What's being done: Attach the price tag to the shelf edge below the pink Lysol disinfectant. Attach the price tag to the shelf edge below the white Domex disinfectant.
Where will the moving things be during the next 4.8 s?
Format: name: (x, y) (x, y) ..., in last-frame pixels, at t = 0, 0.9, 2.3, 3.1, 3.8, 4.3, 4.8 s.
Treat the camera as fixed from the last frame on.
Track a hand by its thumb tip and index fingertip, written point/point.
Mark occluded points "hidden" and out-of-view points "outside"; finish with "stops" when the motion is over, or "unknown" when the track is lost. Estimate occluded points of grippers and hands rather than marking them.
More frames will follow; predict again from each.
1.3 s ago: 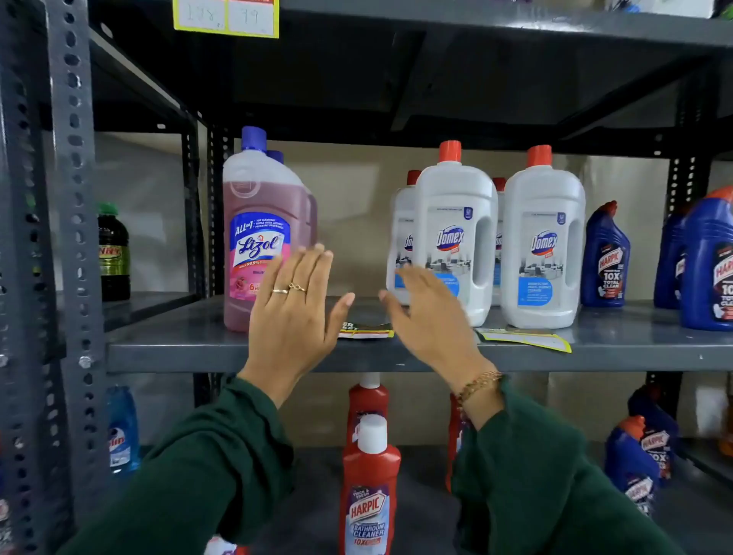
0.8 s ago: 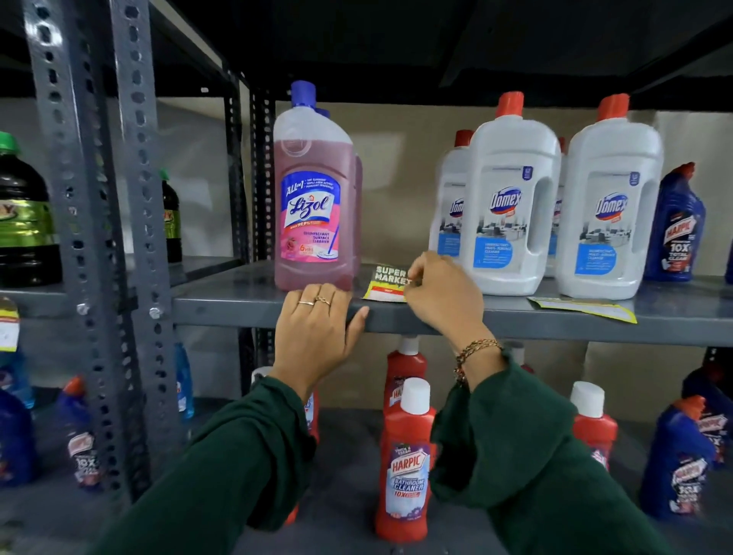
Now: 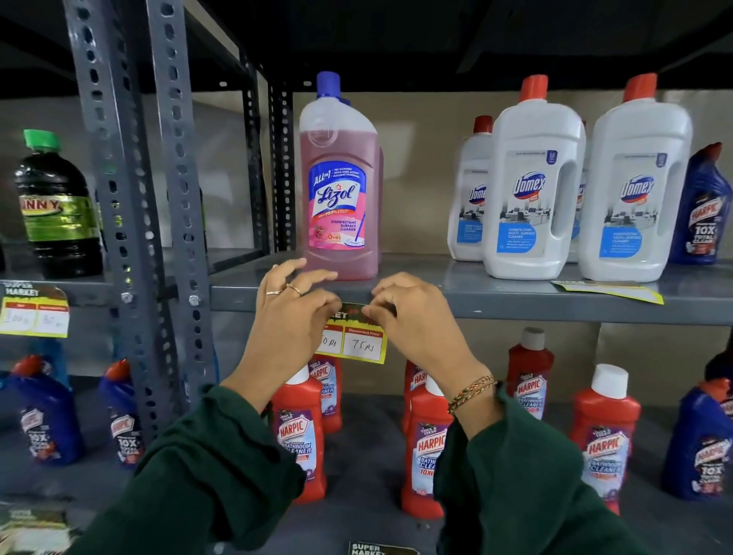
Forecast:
yellow supermarket price tag: (349, 335) (349, 323) (328, 319) stops
yellow supermarket price tag: (609, 291) (609, 291) (645, 292) (657, 316) (663, 331) (653, 331) (652, 324)
left hand: (334, 301)/(335, 307) (336, 295)/(332, 296) (404, 257)/(408, 231) (614, 283)/(606, 273) (616, 292)/(604, 301) (616, 295)/(588, 287) (583, 302)/(592, 281)
right hand: (365, 304)/(373, 307) (366, 290)/(377, 299) (549, 269)/(538, 258) (642, 288)/(633, 275) (641, 296)/(643, 303) (627, 294)/(629, 303) (653, 296)/(638, 290)

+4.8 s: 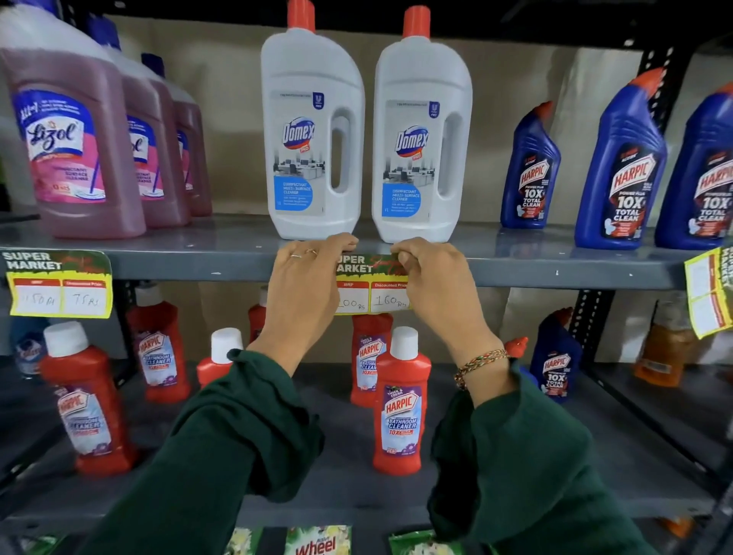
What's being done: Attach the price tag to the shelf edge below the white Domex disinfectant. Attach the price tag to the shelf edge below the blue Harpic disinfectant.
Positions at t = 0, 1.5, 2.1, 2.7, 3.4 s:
yellow supermarket price tag: (370, 285) (445, 290) stops
yellow supermarket price tag: (711, 291) outside outside (724, 309) (725, 299)
left hand: (334, 263)/(346, 242) (703, 275)/(691, 247) (682, 280)/(677, 280) (673, 277)/(666, 279) (681, 256)/(664, 254)
right hand: (405, 257)/(396, 252) (715, 284)/(708, 267) (717, 285)/(712, 276) (698, 276)/(699, 282) (695, 259)/(697, 251)

